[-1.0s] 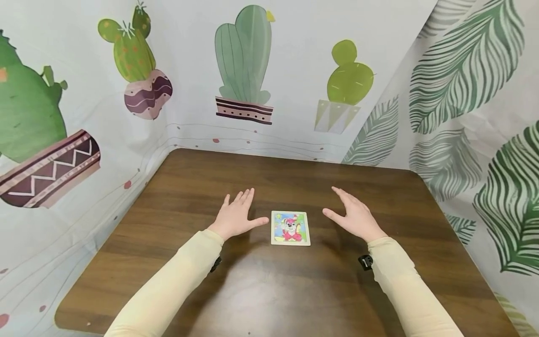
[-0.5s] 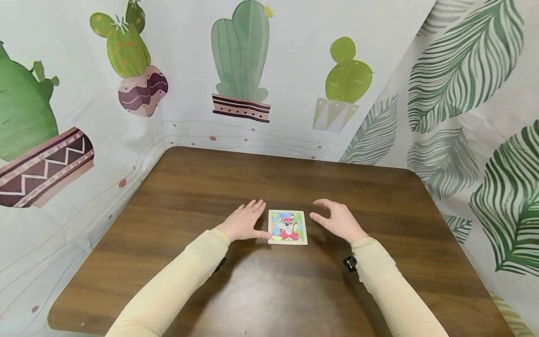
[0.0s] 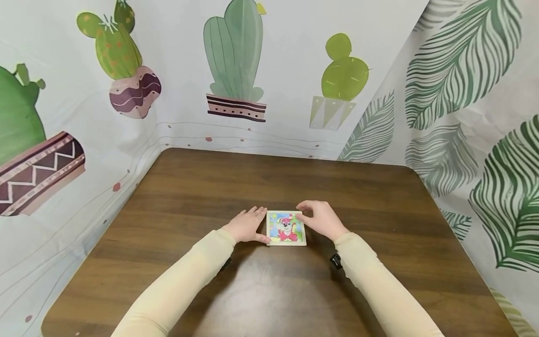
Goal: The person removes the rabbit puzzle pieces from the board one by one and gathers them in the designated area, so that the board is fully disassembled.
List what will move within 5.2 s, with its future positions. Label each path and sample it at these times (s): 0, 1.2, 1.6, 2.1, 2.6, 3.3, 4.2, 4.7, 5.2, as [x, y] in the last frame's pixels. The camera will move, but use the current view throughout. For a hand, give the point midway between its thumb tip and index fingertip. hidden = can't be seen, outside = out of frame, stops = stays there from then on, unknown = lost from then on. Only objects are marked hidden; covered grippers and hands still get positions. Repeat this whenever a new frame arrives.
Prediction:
blue and yellow-green corner puzzle piece: [275, 219] [274, 220] [274, 218] [273, 217] [273, 216] [275, 216] [279, 213] [299, 216] [317, 215]
right hand: [297, 213] [272, 220] [271, 219] [272, 220] [271, 221] [273, 218] [280, 209] [300, 210] [317, 211]

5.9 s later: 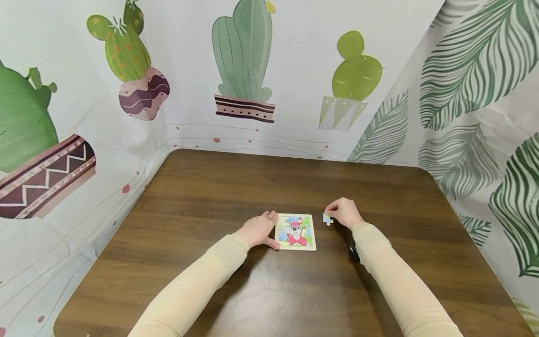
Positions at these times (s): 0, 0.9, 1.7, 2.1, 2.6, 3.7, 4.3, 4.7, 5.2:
blue and pink edge puzzle piece: [295, 222] [295, 222] [291, 219] [291, 219] [292, 219] [292, 219] [294, 220] [300, 217] [317, 216]
right hand: [328, 214] [313, 210] [288, 223] [288, 224] [288, 224] [291, 221] [295, 216] [301, 213] [319, 212]

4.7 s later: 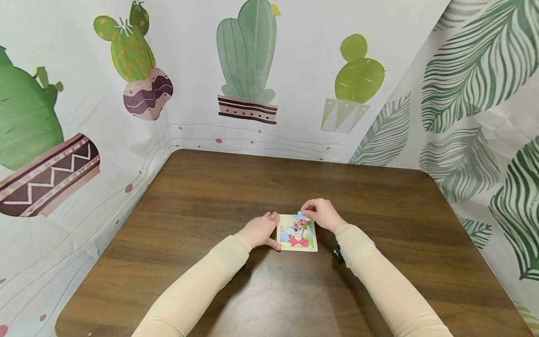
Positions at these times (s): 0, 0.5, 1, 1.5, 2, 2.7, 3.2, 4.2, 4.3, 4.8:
blue and pink edge puzzle piece: [302, 218] [320, 217] [340, 221] [350, 222] stops
right hand: [303, 214] [321, 213] [341, 217] [351, 218] [350, 216] [342, 213] [316, 215] [303, 225] stops

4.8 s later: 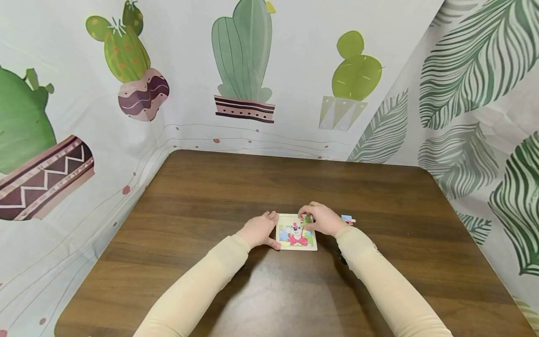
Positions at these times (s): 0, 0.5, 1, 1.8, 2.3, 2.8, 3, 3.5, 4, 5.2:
green corner puzzle piece: [308, 220] [307, 220] [308, 220] [329, 218] [346, 221] [362, 224] [364, 224] [365, 224] [365, 224] hidden
right hand: [302, 223] [306, 222] [309, 216] [331, 213] [347, 215] [363, 218] [365, 219] [366, 219] [365, 218] [332, 213]

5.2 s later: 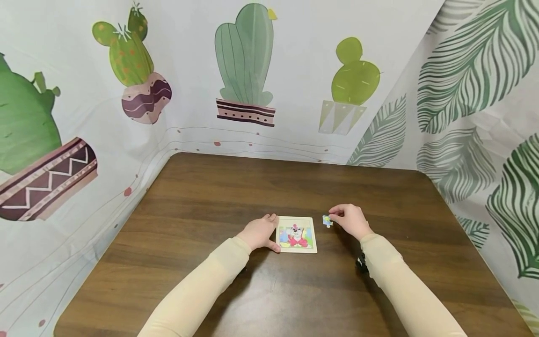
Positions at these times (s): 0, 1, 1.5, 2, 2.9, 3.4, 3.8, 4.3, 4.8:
pale blue and white edge puzzle piece: [286, 232] [286, 232] [286, 232] [285, 231] [286, 230] [287, 230] [287, 231] [289, 232] [300, 232]
right hand: [331, 215] [297, 222] [287, 226] [284, 230] [285, 230] [285, 229] [285, 229] [287, 227] [300, 227]

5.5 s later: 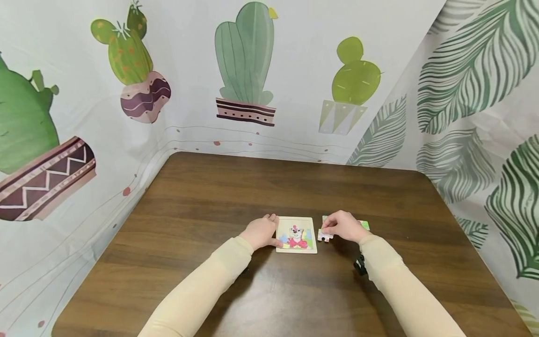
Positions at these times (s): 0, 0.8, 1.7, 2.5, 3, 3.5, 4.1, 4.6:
right hand: [324, 232] [329, 233] [302, 228] [296, 234] [296, 233] [298, 232] [299, 229] [300, 226]

